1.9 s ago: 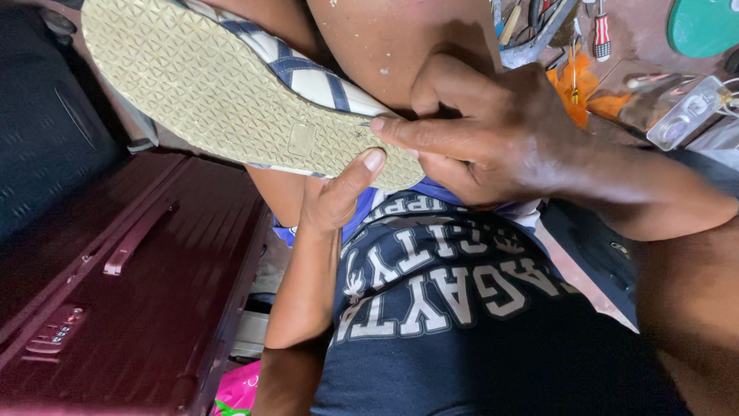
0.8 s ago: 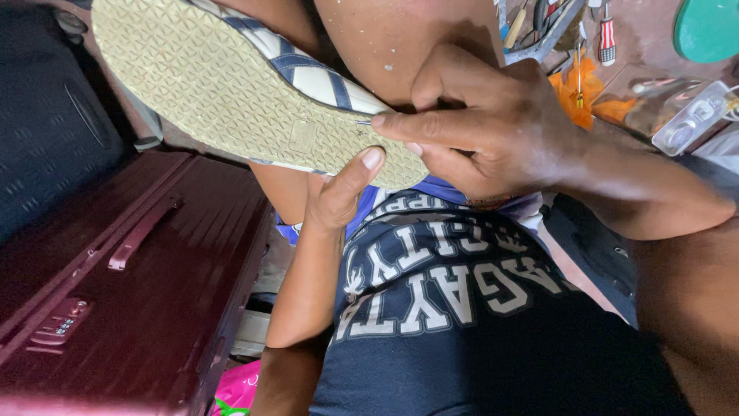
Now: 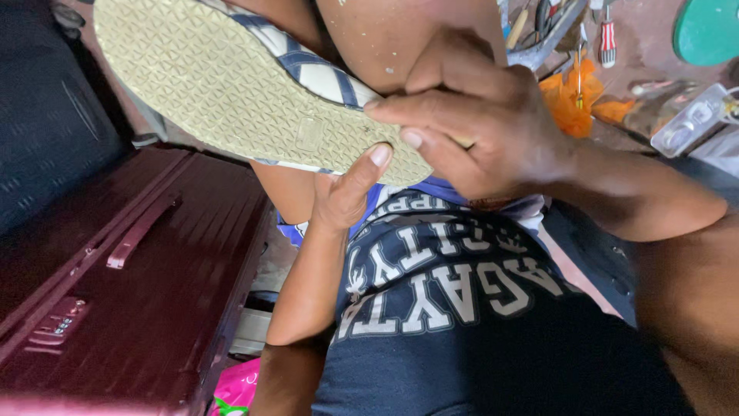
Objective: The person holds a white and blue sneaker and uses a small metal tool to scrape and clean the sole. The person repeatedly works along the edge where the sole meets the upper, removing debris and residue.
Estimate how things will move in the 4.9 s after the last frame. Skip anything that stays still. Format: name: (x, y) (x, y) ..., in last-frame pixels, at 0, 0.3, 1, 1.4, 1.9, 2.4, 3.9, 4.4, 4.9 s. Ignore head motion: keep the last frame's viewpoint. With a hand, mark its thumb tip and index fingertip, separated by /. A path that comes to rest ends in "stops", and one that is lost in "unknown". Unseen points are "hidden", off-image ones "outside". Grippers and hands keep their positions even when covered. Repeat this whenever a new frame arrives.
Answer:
white and blue sneaker: (256, 95) (254, 95) (244, 95) (246, 88) (246, 95) (245, 94) (252, 102) (245, 110) (250, 105)
small metal scraping tool: (425, 126) (415, 131) (391, 127) (365, 119) (407, 128) (383, 127) (380, 123) (394, 143) (371, 135)
left hand: (383, 151)/(385, 116) (381, 152)/(381, 115) (381, 148)/(380, 113) (370, 152)/(368, 116) (374, 152)/(376, 117) (380, 145)/(380, 108) (357, 156)/(357, 113) (333, 141)/(361, 112) (334, 133)/(365, 105)
right hand: (407, 129)/(373, 113) (428, 134)/(391, 119) (403, 134)/(367, 124) (382, 132)/(348, 108) (403, 130)/(370, 121) (391, 136)/(358, 121) (381, 124)/(352, 106) (404, 155)/(368, 136) (384, 143)/(353, 128)

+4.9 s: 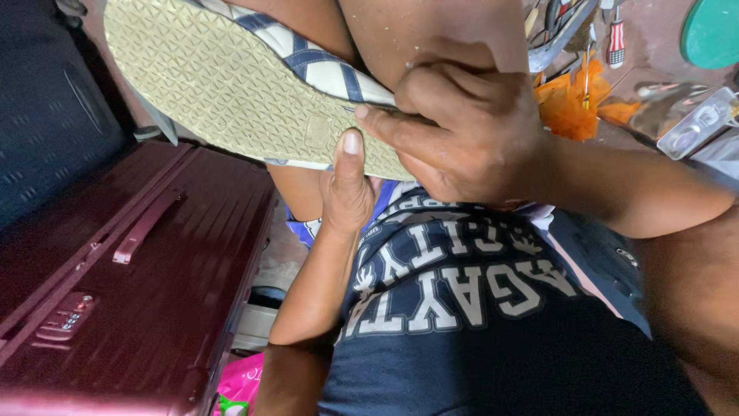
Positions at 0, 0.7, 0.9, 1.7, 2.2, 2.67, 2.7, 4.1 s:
white and blue sneaker: (266, 92) (265, 91) (264, 90) (267, 88) (265, 90) (268, 85) (267, 85) (245, 115)
small metal scraping tool: (390, 124) (406, 129) (413, 125) (371, 113) (394, 118) (372, 110) (372, 110) (395, 72)
left hand: (349, 123)/(379, 98) (345, 120)/(368, 87) (347, 126)/(367, 87) (346, 121)/(366, 91) (344, 133)/(360, 100) (343, 124)/(371, 98) (343, 124)/(371, 99) (305, 151)/(361, 184)
right hand: (402, 132)/(373, 115) (428, 140)/(390, 122) (418, 140)/(389, 113) (375, 116)/(345, 99) (408, 130)/(374, 109) (376, 126)/(345, 95) (372, 126)/(342, 93) (377, 81)/(390, 40)

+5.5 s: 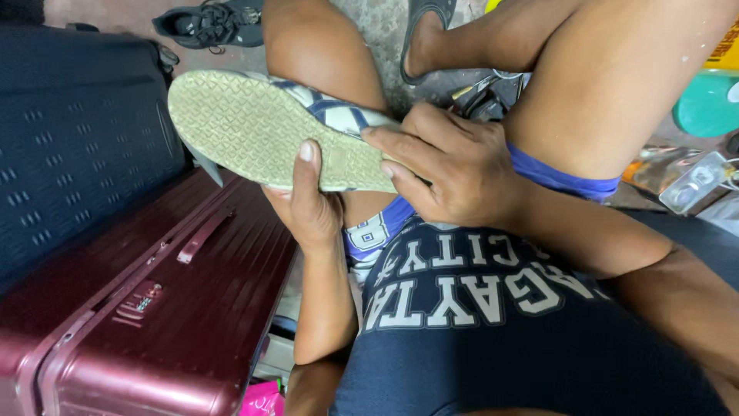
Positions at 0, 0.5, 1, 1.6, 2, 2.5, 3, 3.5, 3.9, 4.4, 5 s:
white and blue sneaker: (296, 134) (305, 133) (304, 132) (301, 128) (304, 147) (313, 145) (314, 143) (314, 141) (316, 142) (317, 141) (302, 139)
small metal scraping tool: (400, 159) (392, 155) (380, 147) (362, 139) (376, 156) (374, 145) (392, 155) (385, 151) (372, 144) (381, 144) (347, 132)
left hand: (308, 146)/(291, 124) (317, 144)/(297, 121) (321, 143)/(303, 120) (320, 137)/(303, 116) (324, 157)/(304, 134) (341, 154)/(326, 135) (337, 156)/(323, 134) (340, 154)/(324, 129) (343, 152)/(328, 133) (342, 150)/(326, 130) (326, 147)/(314, 127)
right hand: (390, 167)/(369, 129) (393, 164)/(370, 135) (389, 157)/(358, 131) (367, 153)/(345, 118) (390, 169)/(362, 144) (379, 156)/(356, 129) (401, 164)/(376, 140) (388, 159)/(367, 134) (375, 151)/(357, 127) (390, 155)/(366, 131) (346, 153)/(333, 117)

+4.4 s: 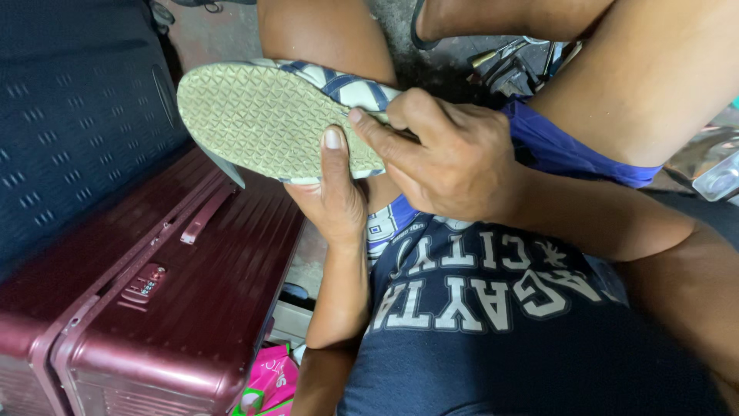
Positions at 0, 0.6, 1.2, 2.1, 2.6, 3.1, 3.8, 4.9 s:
white and blue sneaker: (305, 122) (289, 120) (277, 133) (295, 129) (294, 135) (298, 131) (309, 133) (319, 148)
small metal scraping tool: (374, 132) (334, 117) (342, 136) (349, 132) (357, 136) (365, 139) (362, 135) hidden
left hand: (333, 134)/(316, 110) (315, 130)/(302, 106) (291, 147)/(295, 128) (324, 140)/(313, 118) (318, 143)/(306, 115) (317, 143)/(307, 117) (332, 145)/(323, 121) (349, 163)/(330, 136)
right hand: (384, 144)/(356, 117) (334, 141)/(317, 100) (355, 146)/(323, 123) (360, 154)/(333, 113) (335, 137)/(307, 96) (372, 151)/(347, 119) (359, 140)/(336, 108) (365, 151)/(337, 113)

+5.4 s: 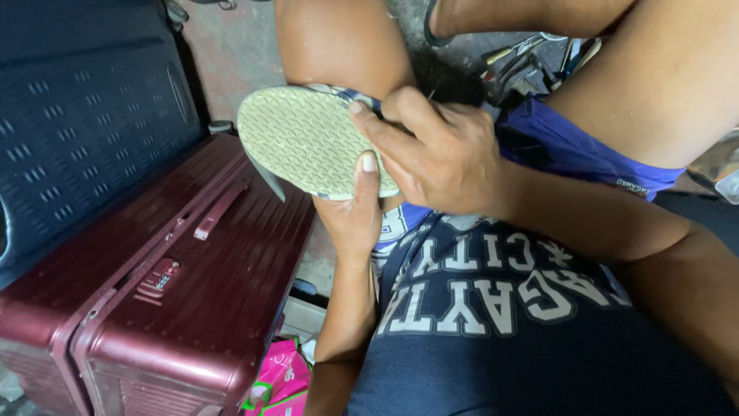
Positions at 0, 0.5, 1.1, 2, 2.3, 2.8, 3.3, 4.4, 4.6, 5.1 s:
white and blue sneaker: (339, 146) (350, 170) (330, 153) (351, 160) (351, 158) (357, 154) (346, 140) (363, 160) stops
small metal scraping tool: (374, 127) (403, 149) (371, 136) (406, 149) (399, 143) (384, 130) (366, 113) (384, 136) (383, 132) (373, 131)
left hand: (371, 159)/(355, 136) (368, 186)/(351, 161) (351, 170)/(336, 150) (332, 137)/(297, 111) (334, 138)/(298, 113) (343, 131)/(303, 104) (322, 120)/(293, 98) (351, 141)/(316, 122) (354, 140)/(316, 119) (345, 143)/(313, 115)
right hand: (374, 140)/(355, 107) (398, 150)/(373, 127) (366, 135)/(343, 117) (411, 155)/(386, 131) (401, 151)/(377, 129) (383, 136)/(361, 116) (368, 127)/(341, 101) (393, 142)/(359, 124) (384, 135)/(357, 115) (379, 143)/(352, 121)

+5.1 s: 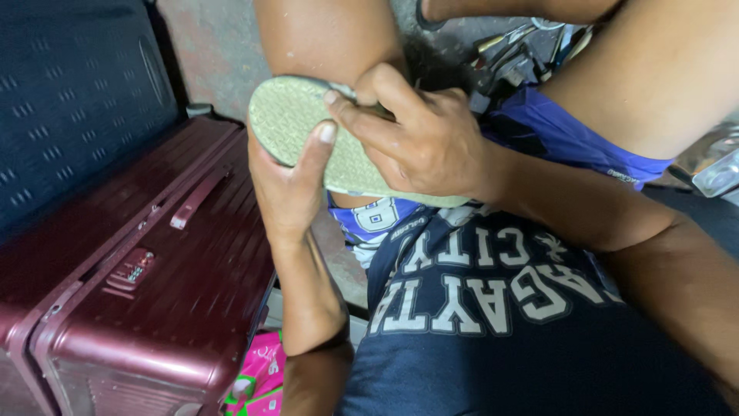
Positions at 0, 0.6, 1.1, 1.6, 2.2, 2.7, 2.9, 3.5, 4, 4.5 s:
white and blue sneaker: (346, 146) (346, 144) (343, 143) (358, 144) (360, 140) (359, 141) (361, 142) (358, 138) (362, 134) (391, 130)
small metal scraping tool: (358, 113) (364, 115) (340, 98) (380, 109) (373, 105) (382, 110) (397, 110) (379, 106) (370, 97) (424, 93)
left hand: (329, 126)/(296, 95) (337, 124)/(300, 105) (345, 127)/(309, 99) (349, 123)/(316, 105) (360, 125)/(317, 104) (346, 122)/(310, 93) (345, 126)/(313, 103) (349, 120)/(316, 102) (363, 121)/(321, 98) (382, 107)/(345, 76)
right hand: (364, 126)/(335, 102) (365, 123)/(341, 102) (344, 115)/(316, 89) (381, 121)/(350, 94) (376, 116)/(346, 90) (367, 108)/(341, 90) (383, 112)/(358, 94) (383, 122)/(347, 93) (370, 111)/(341, 79) (409, 92)/(382, 66)

